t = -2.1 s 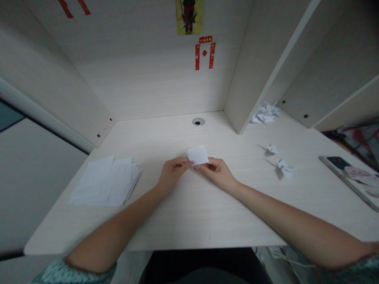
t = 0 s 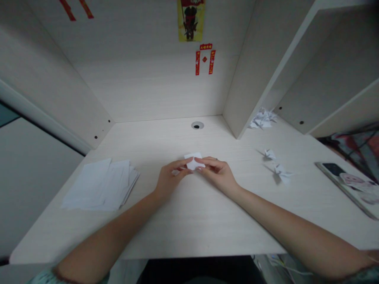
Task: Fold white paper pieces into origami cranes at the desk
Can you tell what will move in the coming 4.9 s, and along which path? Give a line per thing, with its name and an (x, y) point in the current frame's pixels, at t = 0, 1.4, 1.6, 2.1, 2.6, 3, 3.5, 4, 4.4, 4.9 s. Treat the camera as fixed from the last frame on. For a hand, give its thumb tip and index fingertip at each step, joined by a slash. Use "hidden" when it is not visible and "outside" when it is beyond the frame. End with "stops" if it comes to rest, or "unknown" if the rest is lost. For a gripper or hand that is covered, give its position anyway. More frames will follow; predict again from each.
left hand: (193, 171)/(192, 160) (192, 170)/(193, 167) (193, 171)/(194, 166) (192, 168)/(192, 165) (192, 168)/(192, 165) (192, 167)/(191, 164) (192, 167)/(192, 164) (193, 167)/(192, 162) (192, 167)/(191, 164) (194, 167)/(182, 155)
right hand: (198, 169)/(195, 161) (199, 170)/(198, 167) (200, 169)/(198, 167) (199, 172)/(199, 168) (198, 171)/(199, 168) (199, 169)/(199, 166) stops

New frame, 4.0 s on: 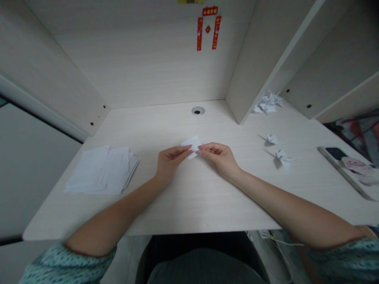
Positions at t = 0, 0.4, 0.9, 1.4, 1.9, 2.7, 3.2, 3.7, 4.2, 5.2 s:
left hand: (193, 152)/(191, 147) (191, 151)/(191, 148) (193, 152)/(181, 139) (195, 153)/(188, 141) (194, 151)/(188, 141) (194, 151)/(187, 142) (194, 152)/(188, 144) (194, 151)/(189, 144) (193, 151)/(191, 146) (196, 154)/(193, 144)

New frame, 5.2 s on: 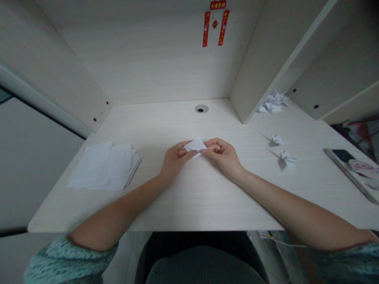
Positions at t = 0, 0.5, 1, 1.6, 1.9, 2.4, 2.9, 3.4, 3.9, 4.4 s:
left hand: (198, 152)/(195, 142) (197, 150)/(196, 143) (196, 152)/(192, 149) (196, 150)/(192, 152) (195, 150)/(192, 150) (194, 150)/(190, 152) (197, 151)/(188, 154) (196, 149)/(186, 153) (195, 149)/(184, 152) (196, 150)/(184, 152)

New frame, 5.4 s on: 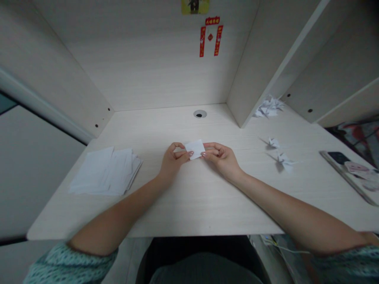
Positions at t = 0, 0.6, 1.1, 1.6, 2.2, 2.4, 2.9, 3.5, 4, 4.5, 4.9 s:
left hand: (194, 153)/(184, 150) (197, 157)/(182, 148) (190, 151)/(182, 145) (195, 154)/(190, 145) (192, 152)/(194, 147) stops

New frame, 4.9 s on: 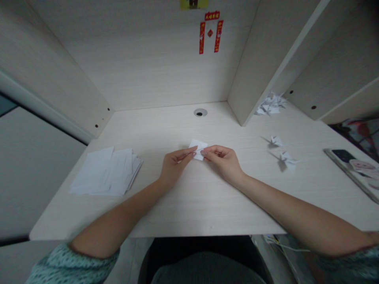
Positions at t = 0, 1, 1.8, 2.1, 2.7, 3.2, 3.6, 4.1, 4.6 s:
left hand: (195, 155)/(196, 148) (195, 155)/(197, 149) (196, 153)/(192, 145) (195, 153)/(193, 146) (197, 156)/(196, 161) (196, 155)/(198, 160) (198, 157)/(198, 164) (196, 155)/(197, 161) (194, 156)/(191, 156)
right hand: (203, 153)/(203, 153) (203, 154)/(204, 151) (204, 153)/(206, 151) (204, 152)/(207, 150) (202, 154)/(205, 152) (202, 154)/(210, 147) (201, 157)/(210, 150) (205, 153)/(209, 148) (204, 151)/(206, 138)

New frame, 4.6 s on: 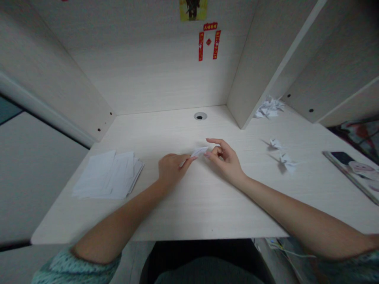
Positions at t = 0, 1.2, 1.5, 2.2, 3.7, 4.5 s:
left hand: (194, 159)/(192, 159) (194, 157)/(194, 153) (194, 157)/(194, 152) (194, 157)/(193, 151) (197, 157)/(184, 153) (200, 159)/(193, 153)
right hand: (205, 154)/(206, 141) (202, 161)/(201, 156) (202, 158)/(202, 157) (204, 155)/(203, 155) (204, 155)/(211, 154) (201, 160)/(210, 153)

